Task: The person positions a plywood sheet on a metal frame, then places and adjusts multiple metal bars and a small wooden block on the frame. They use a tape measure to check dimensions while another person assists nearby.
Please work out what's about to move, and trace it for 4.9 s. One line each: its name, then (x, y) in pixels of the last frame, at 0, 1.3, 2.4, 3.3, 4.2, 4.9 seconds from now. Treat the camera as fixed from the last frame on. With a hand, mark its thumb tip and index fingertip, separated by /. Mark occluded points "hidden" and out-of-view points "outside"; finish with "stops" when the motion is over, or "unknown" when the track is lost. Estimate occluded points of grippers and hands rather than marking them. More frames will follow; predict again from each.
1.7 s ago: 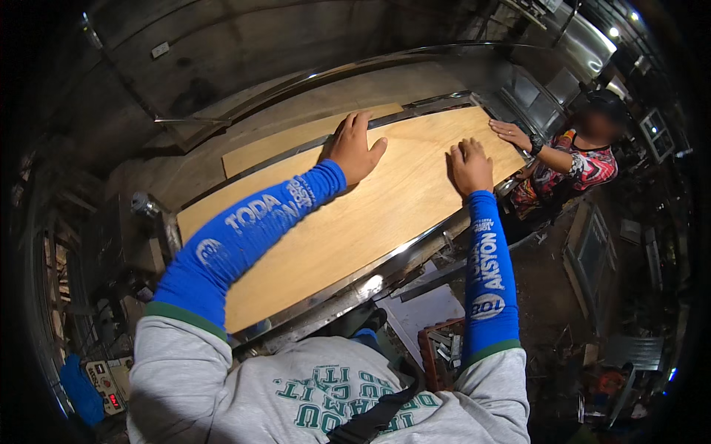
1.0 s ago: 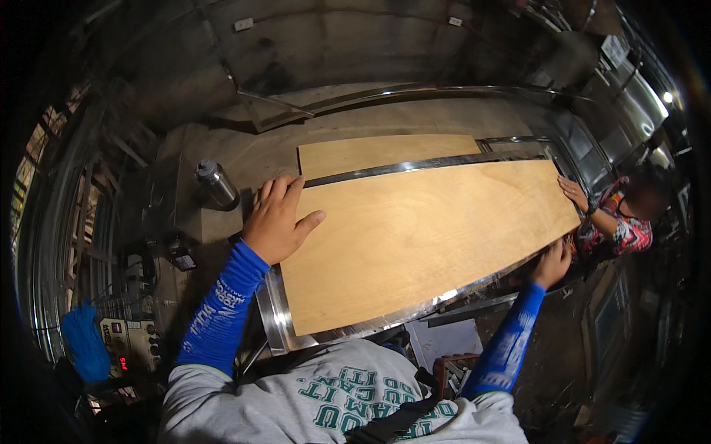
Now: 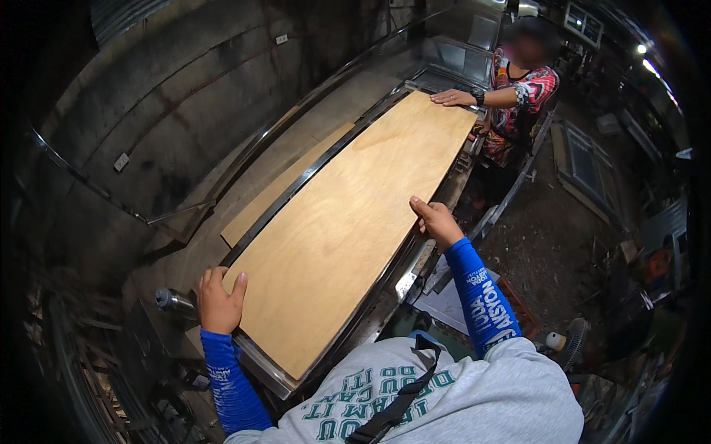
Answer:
long plywood sheet: (350, 216) (363, 194) (258, 154) (251, 152) (239, 159) (248, 153)
left hand: (242, 276)/(226, 272) (241, 251)/(230, 268) (118, 295)/(138, 309) (81, 311)/(74, 292) (134, 249)/(144, 237) (151, 191)/(159, 184)
right hand: (412, 196)/(420, 219) (404, 199)/(406, 223) (312, 157)/(318, 131) (298, 125)/(304, 113) (289, 126)/(287, 130) (302, 139)/(300, 138)

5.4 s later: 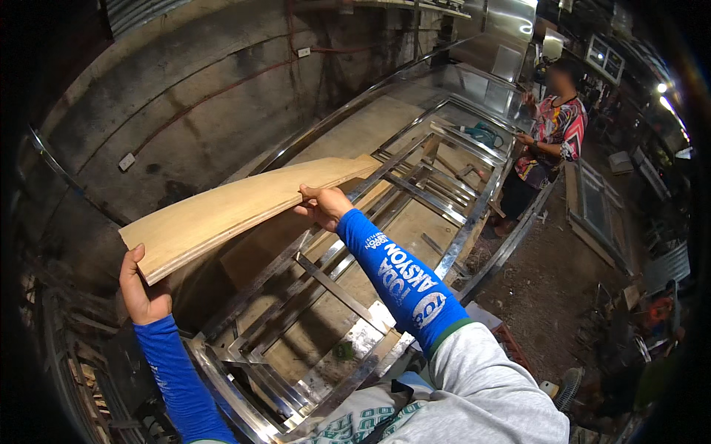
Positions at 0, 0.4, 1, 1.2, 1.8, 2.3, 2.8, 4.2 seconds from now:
long plywood sheet: (244, 205) (246, 193) (257, 198) (262, 207) (258, 209) (259, 219) (268, 213) (292, 218)
left hand: (135, 245)/(142, 235) (148, 213)/(154, 203) (174, 228)/(179, 221) (178, 234)/(183, 232) (173, 231)/(176, 231) (175, 245)/(178, 247) (185, 246)/(186, 251) (224, 247)/(223, 254)
right hand: (301, 183)/(296, 185) (307, 173)/(299, 179) (283, 214)/(289, 196) (285, 230)/(290, 224) (285, 233)/(292, 230) (381, 193)/(376, 202) (299, 207)/(298, 219) (318, 236)/(317, 237)

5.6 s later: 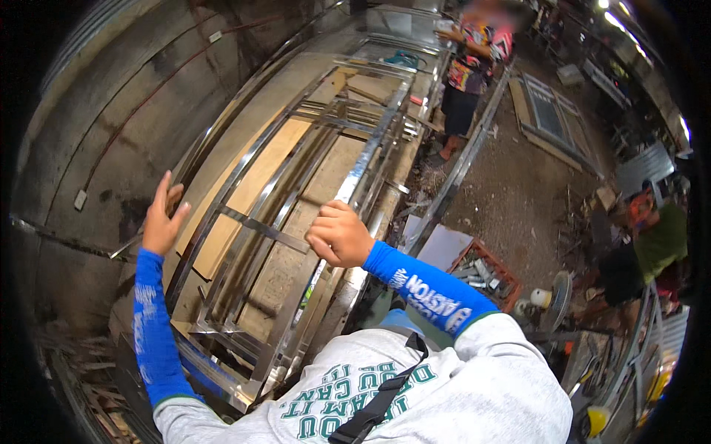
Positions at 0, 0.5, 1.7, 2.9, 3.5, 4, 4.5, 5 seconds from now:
stainless steel tube frame: (272, 228) (281, 232) (284, 238) (268, 231) (288, 237) (274, 225) (267, 226) (264, 233)
metal try square: (397, 186) (397, 186) (396, 183) (387, 243) (393, 262) (389, 190) (387, 197) (387, 197)
left hand: (186, 207)/(171, 173) (280, 355)/(260, 307) (286, 325)/(265, 353) (273, 334)/(262, 341) (283, 332)/(256, 333) (255, 320)/(233, 325) (252, 330)/(227, 331) (245, 334)/(223, 332)
right hand: (307, 236)/(312, 236) (347, 263)/(334, 237) (406, 195)/(407, 186) (389, 268)/(389, 262) (412, 265)/(408, 260) (393, 203)/(398, 201) (369, 277)/(356, 270) (365, 241)/(355, 240)

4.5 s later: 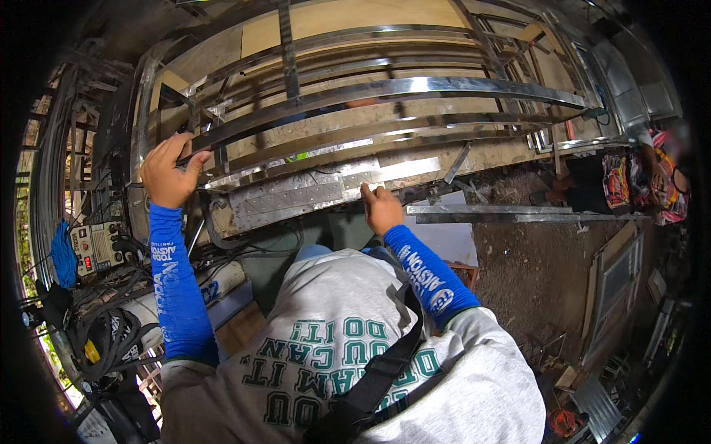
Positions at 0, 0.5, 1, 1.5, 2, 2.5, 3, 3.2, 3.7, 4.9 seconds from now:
stainless steel tube frame: (317, 72) (310, 76) (301, 79) (303, 85) (320, 78) (336, 80) (306, 86) stops
flat steel strip: (409, 170) (420, 170) (359, 186) (356, 209) (416, 243) (428, 233) (367, 198) (264, 228) (165, 215) hidden
left hand: (208, 152)/(189, 134) (202, 150)/(186, 133) (210, 150)/(187, 137) (210, 147)/(187, 136) (199, 146)/(180, 134) (194, 144)/(181, 132) (287, 209)/(267, 195) (309, 230)/(315, 221) (195, 218)/(179, 217) (277, 212)/(282, 193)
right hand: (366, 201)/(364, 184) (399, 172)/(393, 161) (389, 200)/(385, 186) (373, 222)/(380, 216) (418, 249)/(425, 254) (423, 243)/(432, 245) (373, 216)/(389, 209) (313, 238)/(308, 202) (335, 232)/(333, 223) (390, 266)/(399, 266)

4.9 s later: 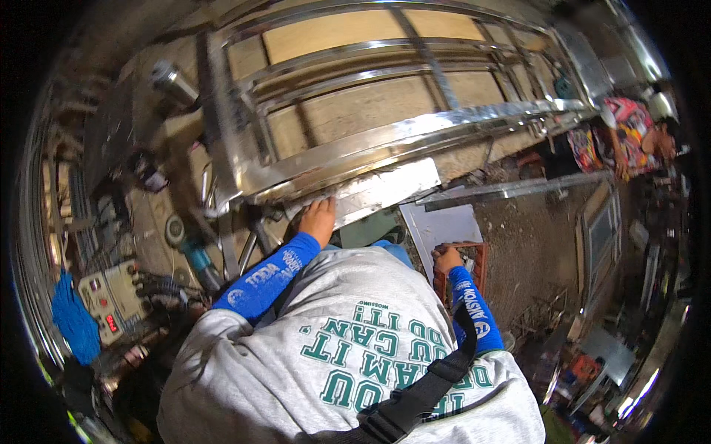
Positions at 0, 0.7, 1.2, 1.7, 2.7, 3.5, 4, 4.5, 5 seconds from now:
stainless steel tube frame: (428, 94) (428, 94) (428, 94) (428, 94) (428, 94) (423, 71) (422, 67) (427, 72) (425, 79)
metal try square: (484, 154) (484, 154) (483, 157) (473, 160) (481, 216) hidden hidden hidden hidden
flat steel strip: (350, 201) (348, 194) (356, 226) (371, 242) (238, 216) (227, 247) stops
left hand: (327, 218)/(330, 198) (329, 232)/(326, 208) (346, 265)/(334, 248) (364, 283)/(350, 267) (255, 234)/(252, 232) (339, 161)/(333, 166) (348, 167)/(343, 168) (342, 169)/(336, 168) (337, 169)/(332, 169)
right hand: (430, 251)/(435, 250) (421, 265)/(426, 263) (463, 172)/(470, 168) (455, 174)/(462, 171) (452, 218)/(458, 212) (358, 153)/(371, 149) (366, 149)/(371, 146) (369, 148)/(369, 138) (398, 141)/(401, 139)

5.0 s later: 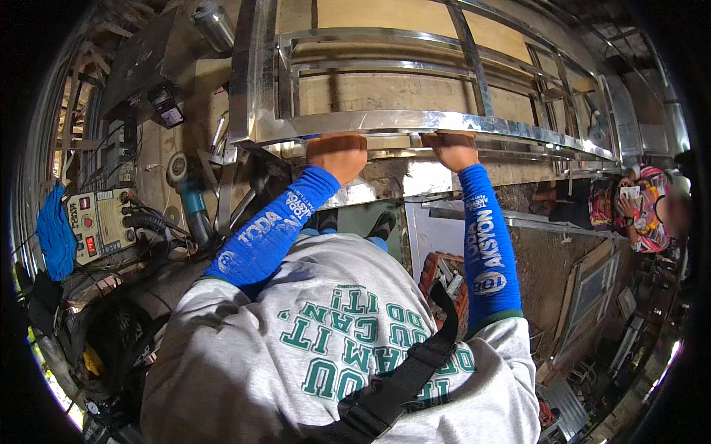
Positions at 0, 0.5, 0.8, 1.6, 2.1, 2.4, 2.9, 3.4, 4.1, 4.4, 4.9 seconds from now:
stainless steel tube frame: (467, 83) (463, 82) (462, 73) (456, 72) (458, 72) (459, 74) (462, 71) (463, 71) (444, 79) (438, 78) (437, 73)
left hand: (356, 148)/(351, 147) (347, 148)/(343, 143) (358, 137)/(351, 138) (350, 131)/(348, 128) (354, 131)/(352, 127) (353, 130)/(353, 128) (356, 132)/(354, 129) (358, 132)/(355, 132) (340, 128)/(341, 124) (337, 121)/(336, 115) (339, 116)/(336, 110)
right hand: (423, 138)/(427, 137) (416, 136)/(423, 135) (414, 132)/(422, 134) (407, 129)/(414, 131) (410, 128)/(414, 130) (411, 127)/(416, 131) (412, 127)/(418, 130) (415, 128)/(416, 128) (401, 128)/(405, 123) (399, 128)/(406, 122) (399, 121)/(406, 123)

